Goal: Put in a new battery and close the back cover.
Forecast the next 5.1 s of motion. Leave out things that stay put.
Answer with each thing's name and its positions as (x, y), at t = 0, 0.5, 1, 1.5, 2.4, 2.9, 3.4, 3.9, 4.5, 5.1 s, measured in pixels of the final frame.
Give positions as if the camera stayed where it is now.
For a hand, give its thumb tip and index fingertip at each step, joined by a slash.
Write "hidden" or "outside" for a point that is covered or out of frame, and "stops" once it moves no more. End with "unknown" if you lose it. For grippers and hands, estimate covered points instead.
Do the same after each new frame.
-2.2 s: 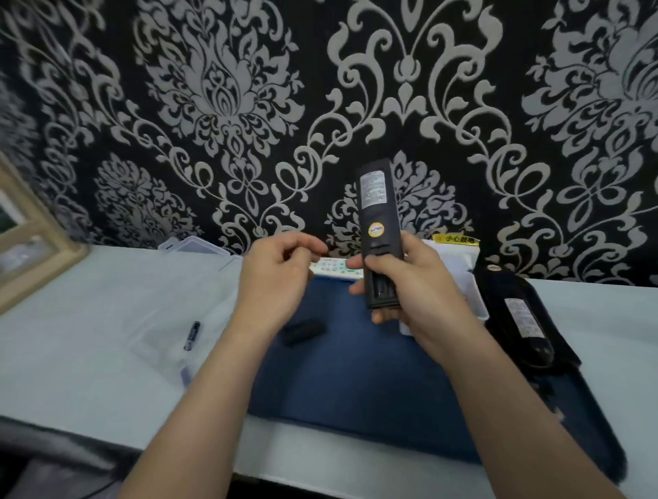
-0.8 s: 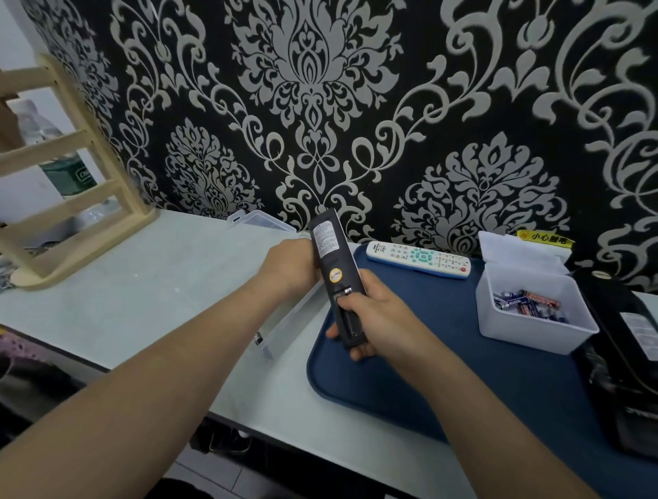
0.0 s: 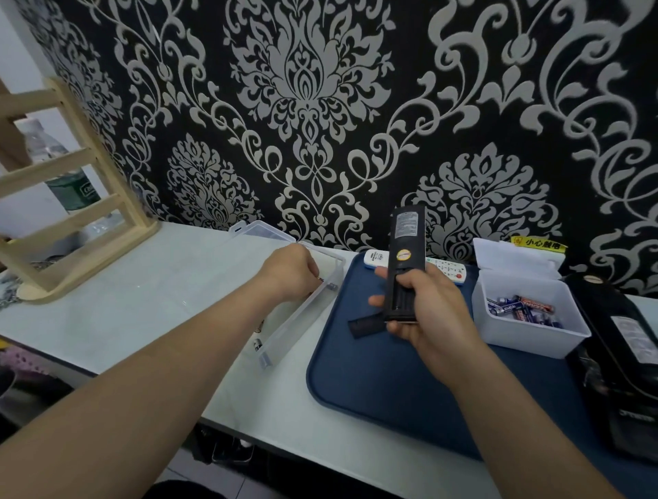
black-backed remote control with white face: (405, 263) (376, 277) (403, 257) (419, 251) (418, 257) (432, 252) (435, 253) (433, 244) (428, 238) (386, 251)
slim blue battery: hidden hidden (369, 270) (391, 264) (391, 270) (404, 268) (405, 272) (406, 264) (427, 281) (382, 284)
thicker purple-blue battery: hidden hidden (358, 289) (368, 265) (377, 273) (391, 272) (369, 275) (360, 261) hidden hidden
left hand: (318, 277)/(317, 276) (327, 288)/(328, 283) (377, 281)/(381, 269) (368, 272)/(377, 232) (387, 280)/(386, 240) (386, 265)/(395, 243) (371, 265)/(400, 244) (394, 256)/(407, 243) (433, 272)/(428, 249) (271, 269)/(280, 272)
right hand: (399, 277)/(388, 259) (372, 290)/(363, 272) (378, 257)/(376, 257) (391, 272)/(388, 254) (398, 278)/(386, 260) (411, 278)/(400, 256) (418, 278)/(408, 264) (461, 220)/(399, 253) (458, 217)/(408, 245) (400, 234)/(367, 251)

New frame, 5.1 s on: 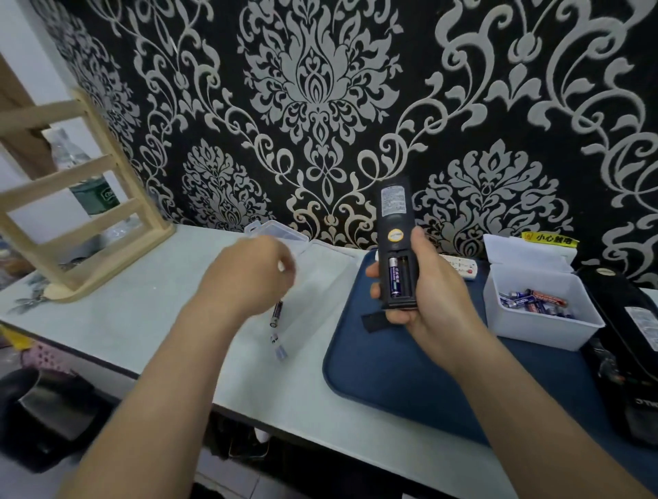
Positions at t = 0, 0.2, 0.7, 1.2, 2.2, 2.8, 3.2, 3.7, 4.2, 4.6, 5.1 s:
black-backed remote control with white face: (397, 245) (392, 245) (385, 250) (399, 241) (394, 246) (382, 262) (335, 270) (345, 269) (359, 264) (362, 257) (378, 249)
slim blue battery: (394, 277) (391, 278) (389, 294) (400, 281) (395, 273) (384, 289) (336, 302) (344, 300) (360, 295) (363, 290) (384, 284)
thicker purple-blue battery: hidden hidden hidden hidden hidden hidden hidden (262, 319) (266, 285) (282, 254) (327, 251)
slim blue battery: (277, 314) (287, 309) (335, 269) (361, 266) (349, 268) (339, 285) (289, 288) (299, 285) (313, 279) (313, 272) (342, 262)
clear plastic box with hinged lid: (298, 300) (298, 300) (298, 300) (298, 300) (292, 297) (283, 294) (260, 305) (256, 308) (229, 301) stops
left hand: (286, 265)/(293, 267) (270, 302)/(271, 297) (331, 279)/(332, 280) (347, 270)/(361, 265) (274, 314)/(271, 306) (258, 314)/(264, 308) (250, 314)/(257, 315) (250, 320)/(264, 320) (264, 290)/(272, 275) (280, 252)/(295, 231) (337, 278)/(340, 232)
right hand: (410, 228)/(378, 246) (403, 230)/(373, 249) (361, 265)/(366, 257) (369, 259)/(377, 250) (364, 277)/(375, 260) (354, 292)/(362, 270) (304, 297)/(313, 277) (314, 294)/(321, 274) (329, 288)/(337, 268) (330, 281)/(338, 260) (352, 271)/(351, 253)

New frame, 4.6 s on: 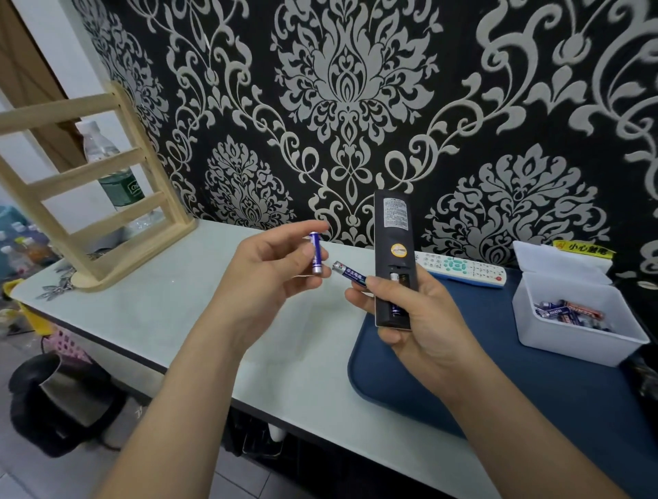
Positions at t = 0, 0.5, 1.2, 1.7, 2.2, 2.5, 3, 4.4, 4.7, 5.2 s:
black-backed remote control with white face: (396, 259) (415, 252) (358, 264) (398, 249) (449, 240) (445, 241) (423, 235) (500, 250) (482, 245) (478, 243)
black battery cover: hidden hidden hidden hidden hidden hidden hidden (448, 288) (436, 287) (464, 288)
slim blue battery: (396, 293) (420, 287) (361, 297) (386, 286) (430, 273) (427, 274) (412, 276) (492, 275) (478, 291) (475, 282)
thicker purple-blue battery: (316, 253) (363, 252) hidden hidden (267, 322) stops
slim blue battery: (351, 273) (381, 263) (316, 278) (376, 262) (437, 279) (437, 279) (425, 274) (505, 276) (489, 294) (485, 286)
left hand: (313, 251)/(329, 230) (374, 279)/(378, 232) (335, 270)/(342, 283) (367, 250)/(390, 248) (439, 296)/(439, 270) (437, 301)/(439, 277) (429, 305)/(405, 257) (444, 300)/(453, 267) (446, 308)/(458, 246) (489, 310)/(491, 252)
right hand: (363, 282)/(371, 261) (388, 273)/(385, 255) (327, 295)/(330, 277) (421, 235)/(367, 254) (460, 230)/(416, 245) (454, 232)/(412, 247) (407, 260)/(392, 249) (460, 283)/(470, 259) (462, 257)/(454, 249) (488, 244)/(456, 245)

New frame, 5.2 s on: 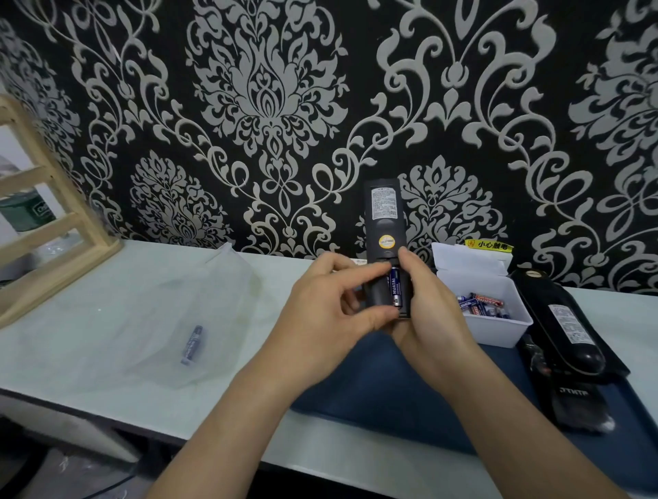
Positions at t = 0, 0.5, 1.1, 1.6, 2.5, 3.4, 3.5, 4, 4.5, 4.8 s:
black-backed remote control with white face: (387, 248) (388, 254) (388, 244) (385, 244) (390, 250) (378, 256) (378, 251) (375, 271) (409, 326) (414, 343)
black battery cover: (376, 291) (376, 297) (382, 296) (386, 291) (394, 289) (387, 291) (386, 290) (369, 316) hidden hidden
left hand: (396, 310)/(394, 257) (410, 318)/(392, 264) (390, 326)/(387, 266) (394, 312)/(385, 268) (397, 305)/(391, 269) (398, 317)/(373, 260) (395, 311)/(373, 260) (381, 277)/(381, 283) (423, 357)/(407, 341) (361, 303)/(386, 287)
right hand: (395, 249)/(369, 251) (383, 259)/(366, 254) (405, 242)/(366, 254) (402, 234)/(373, 238) (393, 238)/(384, 249) (381, 256)/(364, 265) (373, 261)/(359, 257) (373, 304)/(364, 298) (409, 327)/(411, 324) (394, 325)/(404, 326)

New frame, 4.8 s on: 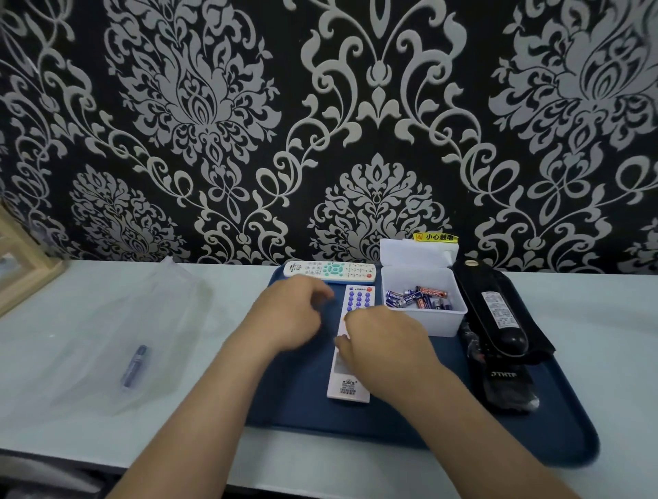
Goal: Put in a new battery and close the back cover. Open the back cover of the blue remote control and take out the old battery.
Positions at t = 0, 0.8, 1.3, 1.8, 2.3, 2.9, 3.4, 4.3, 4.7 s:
black-backed remote control with white face: (353, 342) (337, 349) stops
blue remote control with white face: (330, 271) (312, 260) (322, 252) (344, 250) (345, 250) (345, 252) (348, 251) (316, 256) (311, 254)
blue battery cover: hidden hidden (310, 277) (336, 288) (335, 289) (335, 292) (308, 410) stops
dark blue battery: hidden hidden hidden hidden hidden hidden (326, 289) (305, 289) (305, 281)
left hand: (307, 306)/(332, 288) (322, 289)/(299, 248) (317, 297)/(310, 254) (336, 313)/(325, 260) (336, 315)/(323, 264) (337, 318)/(323, 268) (324, 320)/(332, 309) (310, 316)/(295, 301) (299, 296)/(297, 291)
right hand: (335, 326)/(348, 325) (316, 262)/(305, 255) (323, 243)/(296, 247) (337, 255)/(315, 245) (340, 254)/(322, 243) (338, 259)/(321, 248) (333, 288)/(318, 270) (312, 276)/(293, 254) (313, 273)/(291, 256)

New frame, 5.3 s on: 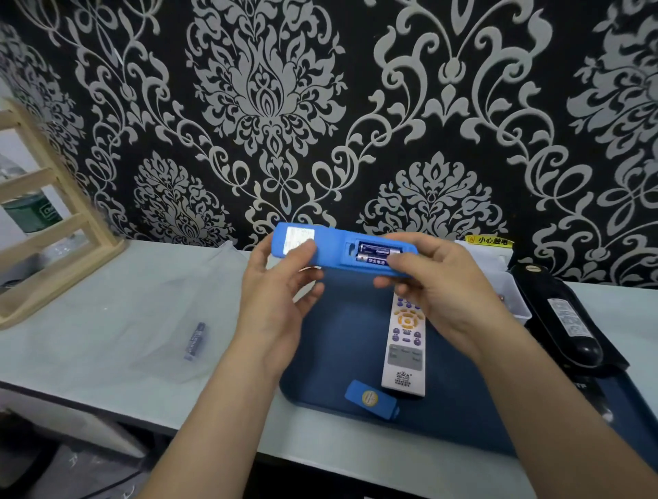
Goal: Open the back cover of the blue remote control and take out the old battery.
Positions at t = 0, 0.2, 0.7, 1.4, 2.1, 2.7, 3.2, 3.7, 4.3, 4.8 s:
blue remote control with white face: (344, 250) (367, 272) (367, 266) (352, 284) (346, 290) (374, 261) (363, 274) (382, 269) (345, 252) (356, 252)
dark blue battery: (377, 259) (396, 255) (374, 258) (351, 272) (340, 279) (367, 248) (352, 269) (382, 361) stops
left hand: (316, 246)/(304, 234) (347, 282)/(340, 274) (349, 257)/(370, 250) (358, 251)/(371, 261) (349, 262)/(351, 257) (365, 253)/(373, 230) (356, 272)/(352, 269) (323, 295)/(337, 278) (340, 242)/(353, 235) (344, 245)/(362, 237)
right hand: (385, 258)/(373, 242) (401, 241)/(395, 233) (380, 242)/(376, 249) (355, 268)/(364, 261) (341, 274)/(348, 264) (365, 254)/(373, 253) (358, 264)/(361, 266) (427, 242)/(426, 224) (344, 277)/(335, 283) (349, 273)/(337, 275)

